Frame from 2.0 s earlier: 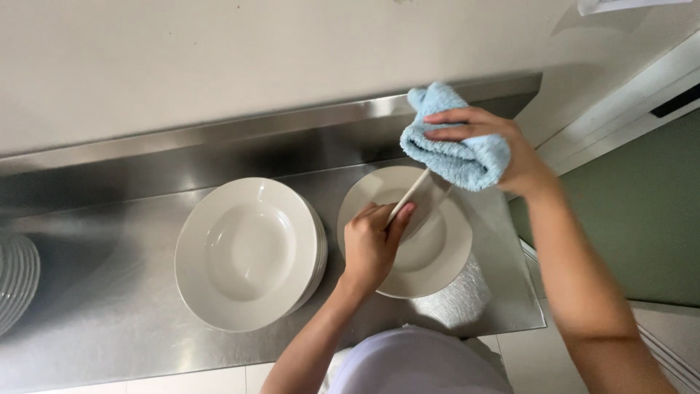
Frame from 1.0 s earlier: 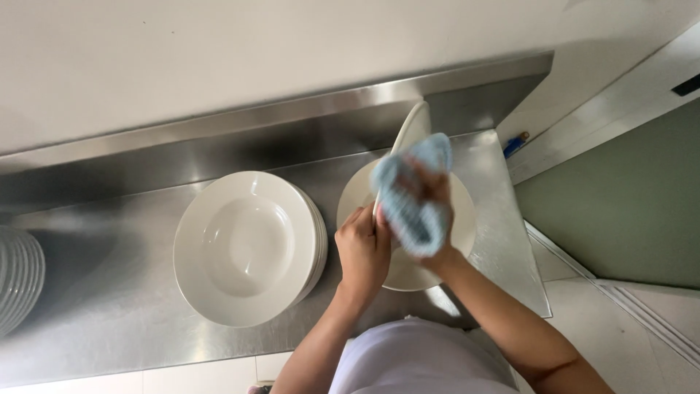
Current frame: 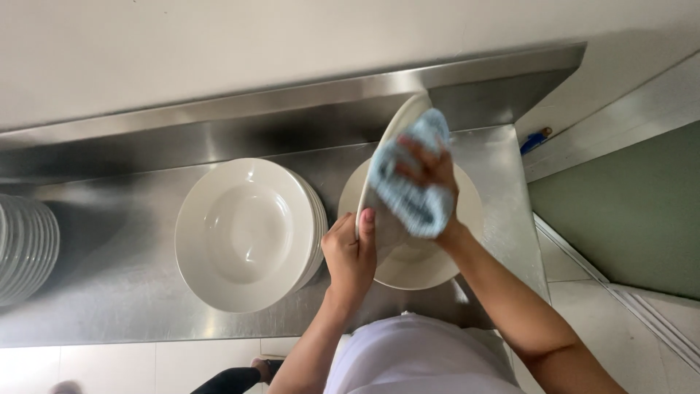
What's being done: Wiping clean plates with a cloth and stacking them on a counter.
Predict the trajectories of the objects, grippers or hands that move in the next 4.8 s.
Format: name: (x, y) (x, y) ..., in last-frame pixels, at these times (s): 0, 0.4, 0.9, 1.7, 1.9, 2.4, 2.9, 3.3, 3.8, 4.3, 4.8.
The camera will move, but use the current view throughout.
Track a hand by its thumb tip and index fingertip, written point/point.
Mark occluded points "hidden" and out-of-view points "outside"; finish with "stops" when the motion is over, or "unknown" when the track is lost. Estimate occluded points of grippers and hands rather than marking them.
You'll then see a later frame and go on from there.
light blue cloth: (413, 175) (422, 165) (442, 177) (452, 180) (455, 181) (464, 184) (433, 179) (449, 176) (446, 183) (456, 190) (532, 190)
white deep plate: (383, 181) (386, 182) (390, 183) (442, 240) (419, 273) (344, 256) (311, 229) (354, 219) (356, 220) (356, 226) (341, 226)
left hand: (370, 210)/(367, 232) (363, 216)/(362, 239) (354, 218)/(358, 243) (436, 330)/(421, 282) (415, 393)/(396, 322) (282, 286)/(285, 261) (270, 255)/(247, 239) (309, 240)/(274, 222) (307, 236)/(281, 218) (304, 237)/(275, 218) (286, 239)/(257, 222)
right hand: (419, 146)/(427, 126) (412, 171)/(428, 144) (447, 164)/(428, 159) (475, 190)/(436, 187) (470, 192)/(432, 185) (453, 198)/(421, 172) (410, 185)/(415, 171) (429, 183)/(439, 174) (427, 192)/(442, 180) (427, 201)/(449, 190) (524, 189)/(534, 185)

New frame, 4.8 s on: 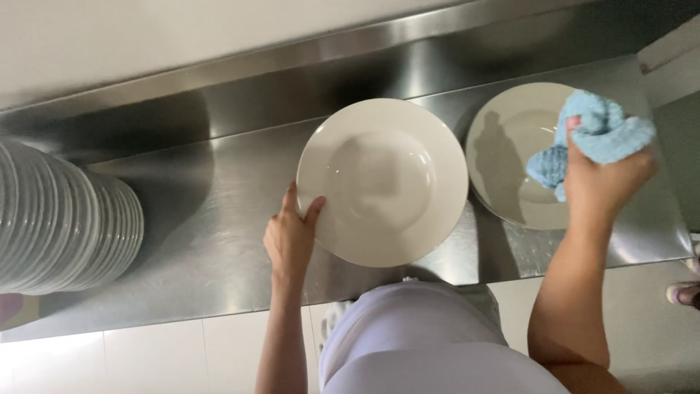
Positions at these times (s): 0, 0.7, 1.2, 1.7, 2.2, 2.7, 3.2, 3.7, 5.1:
light blue cloth: (588, 137) (565, 178) (546, 168) (536, 167) (536, 166) (539, 166) (468, 198) (426, 173) (458, 125)
white deep plate: (382, 182) (326, 189) stops
white deep plate: (536, 155) (536, 155) (536, 155) (536, 155) (512, 184) (520, 178) (560, 156) (589, 128) (613, 88)
left hand: (323, 199)/(291, 184) (459, 207)/(445, 180) (417, 201)/(378, 177) (413, 202)/(381, 196) (418, 198)/(394, 184) (398, 184)/(382, 172) (396, 169)/(391, 155) (408, 169)/(396, 142) (425, 169)/(414, 142)
right hand: (578, 136)/(591, 131) (568, 159)/(567, 164) (531, 170)/(542, 164) (523, 176)/(534, 156) (523, 177)/(534, 158) (523, 178)/(537, 160) (464, 211)/(456, 178) (420, 195)/(408, 181) (437, 144)/(430, 139)

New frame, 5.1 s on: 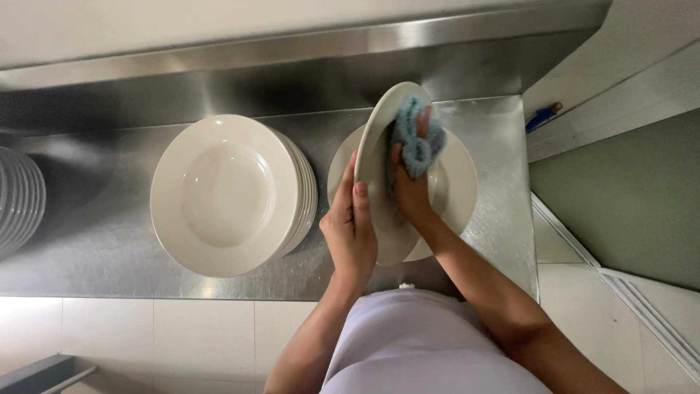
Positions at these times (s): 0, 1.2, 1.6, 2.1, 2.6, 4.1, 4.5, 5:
light blue cloth: (417, 136) (391, 240) (425, 241) (468, 164) (436, 129) (439, 162) (469, 136) (470, 143)
white deep plate: (392, 173) (384, 174) (386, 185) (418, 188) (400, 189) (404, 170) (412, 167) (412, 169)
left hand: (361, 184)/(354, 155) (343, 176)/(335, 149) (344, 183)/(322, 160) (405, 213)/(376, 155) (382, 185)/(371, 184) (392, 194)/(382, 190) (394, 195)/(385, 193) (387, 195)/(377, 197)
right hand: (393, 154)/(389, 148) (381, 272)/(387, 228) (427, 260)/(419, 231) (469, 184)/(444, 163) (399, 172)/(389, 126) (441, 146)/(443, 125) (462, 137)/(457, 127) (465, 141)/(457, 130)

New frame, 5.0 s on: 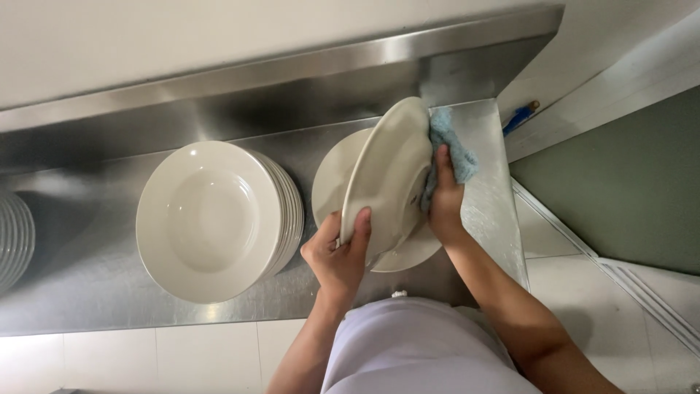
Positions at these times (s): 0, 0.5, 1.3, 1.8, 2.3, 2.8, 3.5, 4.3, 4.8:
light blue cloth: (448, 151) (446, 146) (416, 119) (422, 211) (377, 164) (394, 161) (443, 168) (444, 181) (527, 183)
white deep plate: (389, 183) (385, 191) (372, 221) (362, 214) outside outside (258, 241) (272, 244) (234, 242)
left hand: (366, 211)/(356, 214) (370, 226)/(358, 227) (373, 222)/(367, 223) (362, 253)/(355, 248) (307, 359)/(314, 350) (237, 365)/(203, 270) (265, 225)/(239, 203) (276, 224)/(245, 201) (252, 221)/(214, 202)
right hand: (442, 150)/(435, 139) (466, 134)/(466, 117) (401, 161)/(419, 142) (432, 186)/(406, 180) (401, 190)/(370, 188) (400, 191)/(365, 174) (418, 181)/(431, 171) (417, 194)/(443, 176) (511, 181)/(536, 175)

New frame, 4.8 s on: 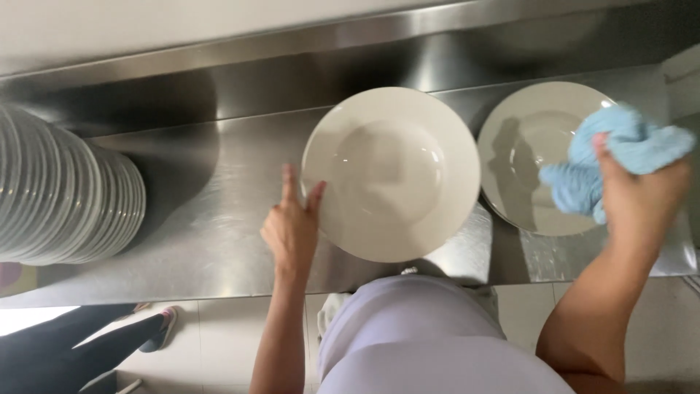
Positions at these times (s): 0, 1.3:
light blue cloth: (610, 156) (576, 178)
left hand: (321, 186)/(285, 167) (419, 202)/(381, 184)
right hand: (593, 154)/(621, 149) (561, 179)/(562, 179)

